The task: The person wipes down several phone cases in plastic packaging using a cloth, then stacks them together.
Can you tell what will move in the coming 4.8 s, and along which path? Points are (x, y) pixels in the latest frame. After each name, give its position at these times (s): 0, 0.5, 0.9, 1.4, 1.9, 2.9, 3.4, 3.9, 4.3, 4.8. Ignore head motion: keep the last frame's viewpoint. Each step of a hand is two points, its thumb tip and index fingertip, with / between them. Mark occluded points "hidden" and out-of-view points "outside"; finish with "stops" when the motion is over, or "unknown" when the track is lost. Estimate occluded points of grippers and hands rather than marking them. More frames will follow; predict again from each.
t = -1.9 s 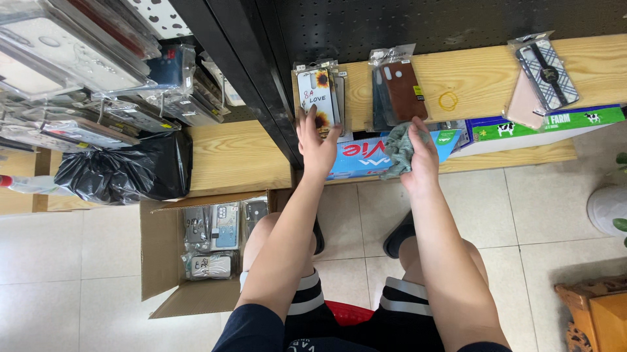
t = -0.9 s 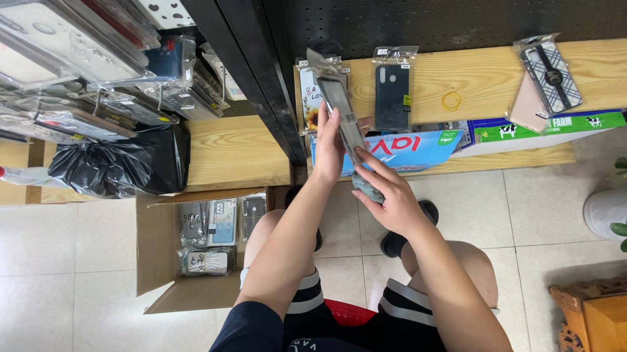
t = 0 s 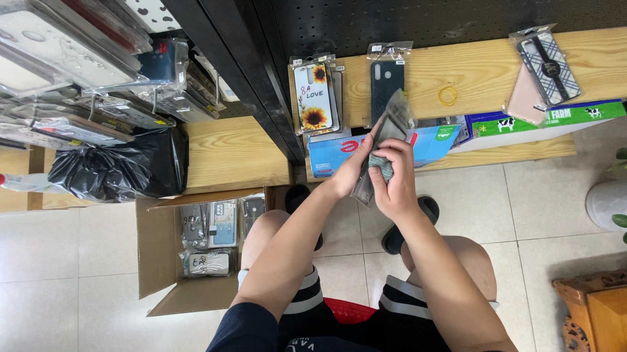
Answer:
gray-green cloth: (380, 165) (417, 153) (431, 148) (409, 150) (451, 144) (376, 164) (390, 157) (396, 143) (370, 165) (427, 155)
packaged brown phone case: (384, 140) (396, 172) (401, 183) (385, 193) (387, 174) (373, 136) (386, 147) (385, 152) (373, 135) (406, 176)
left hand: (379, 130)/(392, 114) (398, 158)/(411, 142) (412, 171)/(423, 146) (401, 157)/(409, 139) (391, 167)/(395, 124) (369, 134)/(381, 120) (383, 145)/(389, 123) (393, 154)/(400, 133) (392, 153)/(402, 133) (405, 168)/(418, 150)
right hand: (373, 164)/(376, 151) (407, 155)/(413, 151) (448, 137)/(440, 136) (415, 148)/(410, 129) (496, 129)/(477, 123) (378, 158)/(373, 130) (389, 155)/(396, 124) (396, 140)/(404, 114) (370, 160)/(371, 130) (453, 140)/(454, 114)

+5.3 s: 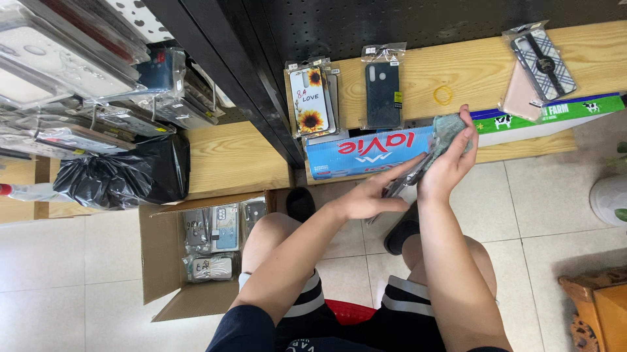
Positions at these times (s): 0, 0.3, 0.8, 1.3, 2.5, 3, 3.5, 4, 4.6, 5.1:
gray-green cloth: (446, 135) (444, 141) (373, 189) (396, 168) (381, 152) (384, 147) (380, 191) (406, 185) (375, 177) (428, 163)
packaged brown phone case: (405, 181) (381, 160) (335, 127) (373, 98) (308, 93) stops
packaged dark blue phone case: (383, 94) (383, 94) (383, 94) (383, 94) (383, 94) (387, 86) (346, 106) (333, 119) (385, 133) (413, 167)
left hand: (411, 205)/(424, 156) (373, 188)/(395, 129) (328, 124)/(321, 92) (357, 138)/(346, 114) (332, 130)/(311, 101) (339, 123)/(335, 106) (350, 117)/(346, 97) (318, 112)/(353, 112) (370, 140)/(394, 141) (409, 174)/(425, 153)
right hand: (471, 131)/(462, 113) (478, 127)/(472, 113) (352, 167)/(353, 160) (379, 143)/(390, 135) (386, 124)/(397, 114) (395, 118)/(403, 106) (377, 165)/(375, 141) (402, 156)/(395, 148) (369, 170)/(372, 142) (431, 156)/(450, 124)

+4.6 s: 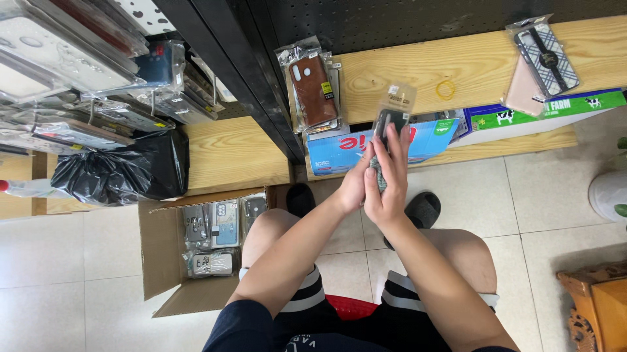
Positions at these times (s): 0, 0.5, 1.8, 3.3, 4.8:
gray-green cloth: (377, 172) (431, 158) (420, 164) (416, 167) (400, 178)
packaged dark blue phone case: (389, 127) (416, 162) (389, 193) (392, 117) (338, 128)
left hand: (371, 135)/(396, 136) (411, 169)/(427, 148) (396, 193)/(417, 151) (343, 121)/(320, 86) (308, 112)/(355, 107)
right hand: (371, 165)/(374, 137) (433, 151)/(454, 119) (428, 151)/(430, 120) (392, 149)/(404, 148) (377, 175)/(383, 160)

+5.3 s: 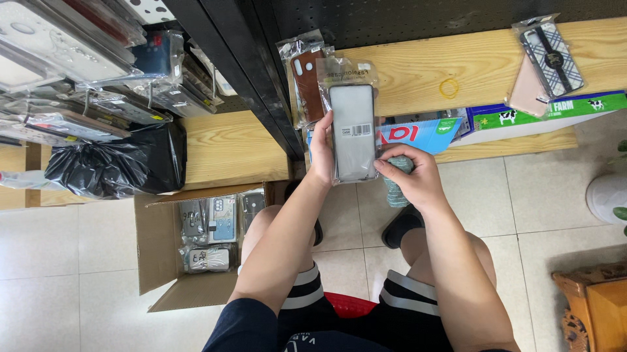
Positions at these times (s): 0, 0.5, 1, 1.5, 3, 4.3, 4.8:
gray-green cloth: (397, 180) (410, 173) (421, 165) (418, 164) (411, 170) (410, 168) (420, 174)
packaged dark blue phone case: (353, 127) (377, 113) (401, 101) (400, 98) (404, 92) (385, 96) (375, 90)
left hand: (332, 110)/(365, 113) (341, 116)/(330, 91) (380, 143)/(373, 141) (378, 137)/(370, 141) (361, 124)/(363, 125) (387, 135)/(370, 117) (382, 132)/(361, 113)
right hand: (376, 164)/(381, 160) (393, 152)/(401, 149) (411, 143)/(418, 142) (413, 141)/(421, 143) (407, 137)/(411, 137) (401, 137)/(408, 136) (421, 133)/(411, 150)

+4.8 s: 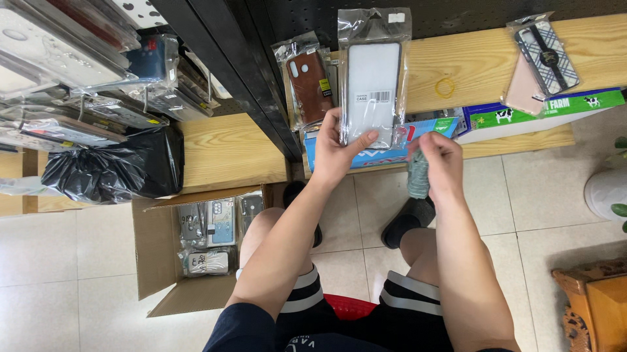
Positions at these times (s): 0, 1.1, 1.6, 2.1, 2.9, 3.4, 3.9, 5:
gray-green cloth: (418, 174) (391, 197) (383, 157) (370, 157) (421, 140) (460, 133) (432, 139) (395, 147)
packaged dark blue phone case: (371, 91) (339, 138) (358, 164) (362, 174) (384, 192) (374, 174) (378, 193) (372, 164)
left hand: (379, 133)/(358, 114) (317, 113)/(360, 91) (360, 114)/(355, 109) (360, 121)/(368, 102) (410, 162)/(417, 139) (376, 136)/(390, 107) (404, 159)/(409, 147) (383, 133)/(380, 115)
right hand: (419, 133)/(409, 150) (368, 173)/(366, 181) (373, 165)/(388, 139) (365, 159)/(361, 144) (423, 140)/(431, 116) (487, 120)/(489, 110) (441, 132)/(442, 114) (392, 135)/(395, 123)

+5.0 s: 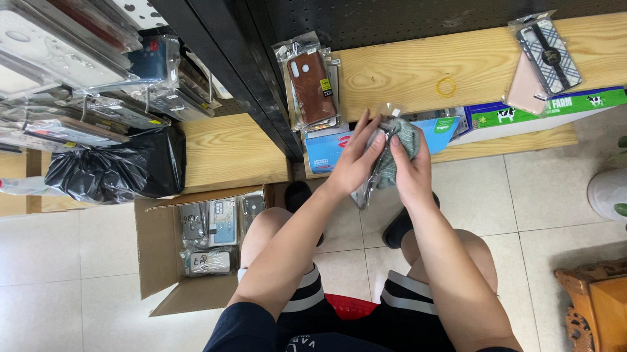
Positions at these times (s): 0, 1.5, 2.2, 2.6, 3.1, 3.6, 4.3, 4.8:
gray-green cloth: (397, 148) (463, 131) (387, 186) (406, 165) (394, 164) (405, 144) (402, 65) (402, 65)
packaged brown phone case: (312, 87) (312, 87) (312, 87) (312, 87) (312, 87) (312, 87) (277, 86) (299, 83)
packaged dark blue phone case: (373, 164) (387, 179) (340, 128) (377, 100) (316, 86) (325, 90) (334, 96) (337, 93)
stack of packaged cases with sunflower case: (332, 102) (332, 102) (332, 102) (332, 102) (332, 102) (321, 98) (307, 94) (320, 90)
left hand: (384, 133)/(381, 115) (406, 172)/(420, 145) (321, 102)/(342, 91) (365, 131)/(356, 110) (312, 111)/(298, 97) (316, 112)/(298, 102) (321, 118)/(308, 104) (323, 120)/(313, 103)
right hand: (393, 135)/(396, 124) (493, 121)/(485, 112) (370, 161)/(373, 160) (390, 141)/(397, 144) (386, 135)/(386, 138) (415, 128)/(425, 121) (353, 109)/(365, 106) (344, 119)/(361, 112)

